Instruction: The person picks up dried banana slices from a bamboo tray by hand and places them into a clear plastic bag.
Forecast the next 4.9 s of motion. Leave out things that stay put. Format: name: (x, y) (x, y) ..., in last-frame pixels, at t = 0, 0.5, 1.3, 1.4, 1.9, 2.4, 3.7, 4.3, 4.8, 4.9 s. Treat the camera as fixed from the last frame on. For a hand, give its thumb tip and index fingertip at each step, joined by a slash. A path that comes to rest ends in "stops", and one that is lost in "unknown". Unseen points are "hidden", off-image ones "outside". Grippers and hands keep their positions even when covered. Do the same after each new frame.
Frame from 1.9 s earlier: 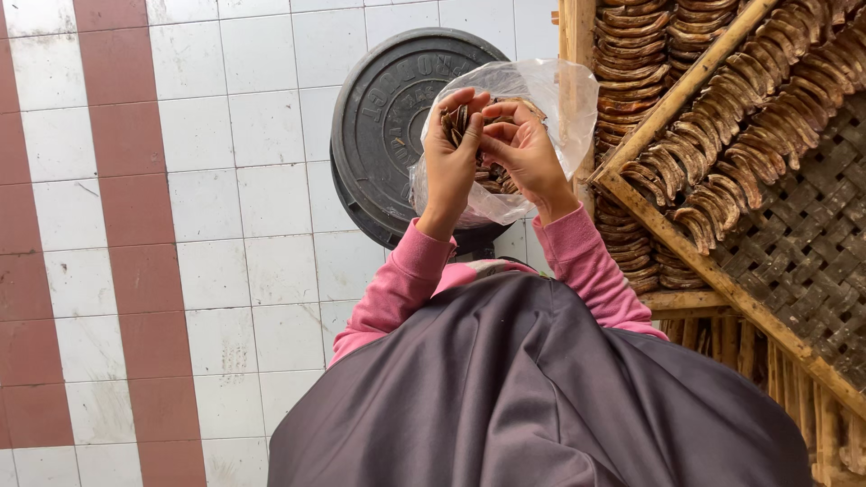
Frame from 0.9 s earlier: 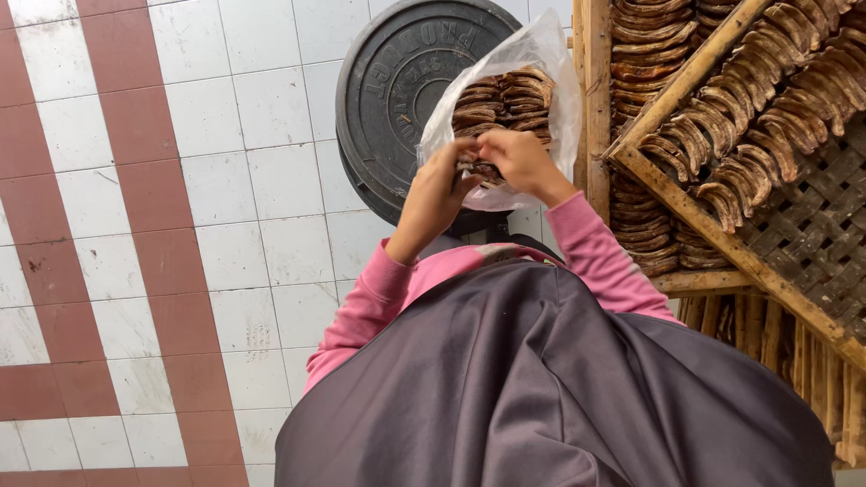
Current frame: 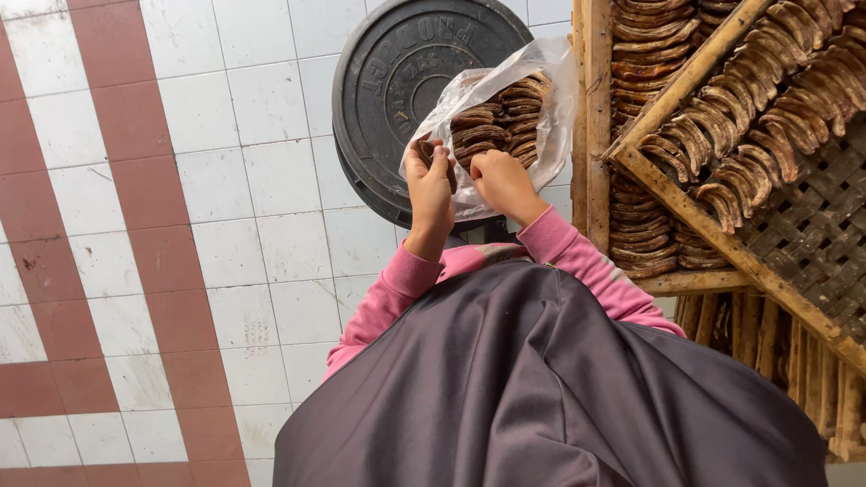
clear plastic bag: (492, 127) (496, 123) (496, 123) (496, 123) (496, 123) (496, 123) (506, 123) (526, 117) stops
bunch of dried banana slices: (432, 154) (444, 137) (445, 137) (436, 137) (437, 137) (429, 138) hidden hidden hidden hidden
bunch of dried banana slices: (732, 193) (732, 193) (732, 193) (732, 193) (732, 193) (732, 193) (732, 193) (732, 193) (733, 174) (733, 174)
left hand: (440, 147)/(434, 135) (460, 135)/(445, 115) (459, 140)/(446, 116) (451, 136)/(440, 113) (456, 140)/(440, 118) (448, 130)/(437, 118) (443, 150)/(423, 127) (632, 147)/(653, 100) (718, 176)/(769, 147) (714, 181)/(771, 144)
right hand: (475, 178)/(475, 175) (471, 143)/(470, 129) (481, 145)/(472, 136) (480, 151)/(468, 145) (462, 145)/(463, 131) (478, 127)/(480, 120) (466, 147)/(470, 144) (779, 147)/(796, 125) (767, 169)/(786, 152) (761, 174)/(784, 158)

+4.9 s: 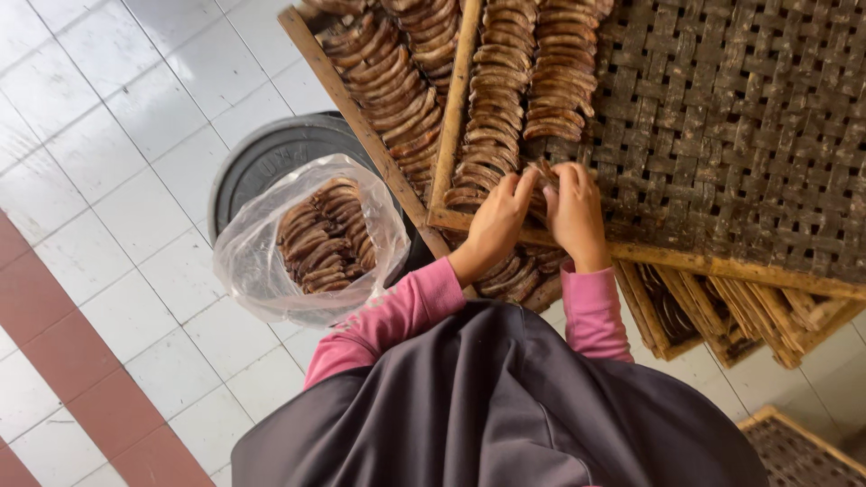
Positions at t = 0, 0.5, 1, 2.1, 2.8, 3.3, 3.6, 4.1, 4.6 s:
bunch of dried banana slices: (541, 189) (532, 193) (449, 203) (304, 225) (311, 226) (307, 226) (290, 232) (299, 230) (303, 232)
left hand: (515, 212)/(533, 170) (521, 215)/(508, 168) (443, 231)/(433, 193) (297, 241)/(281, 216) (314, 243)/(298, 226) (305, 242)/(293, 226) (280, 242)/(275, 229) (295, 243)/(288, 226) (299, 245)/(291, 227)
right hand: (549, 189)/(557, 171) (535, 207)/(545, 184) (429, 237)/(428, 201) (364, 252)/(366, 243) (317, 220)/(310, 222) (302, 234)/(288, 227) (332, 226)/(320, 223) (386, 273)/(376, 266) (380, 267)/(367, 264)

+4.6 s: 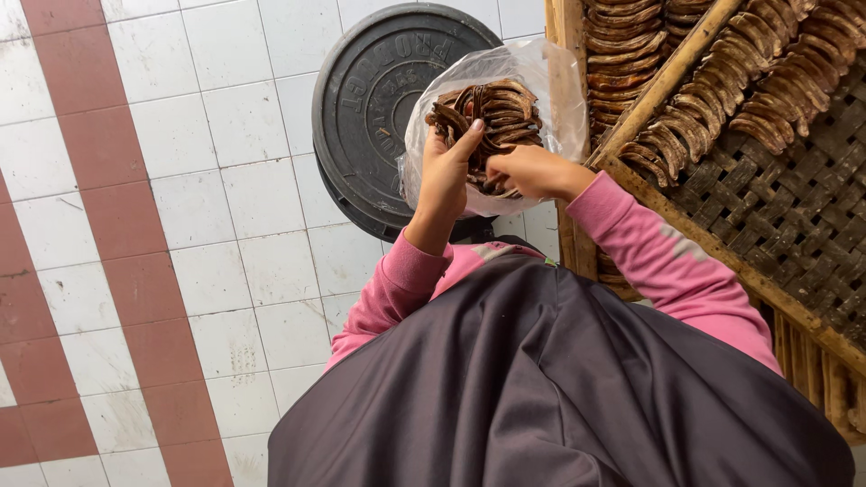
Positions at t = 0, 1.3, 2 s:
right hand: (512, 186)/(500, 178) (503, 154)/(489, 148) (492, 115)/(486, 100)

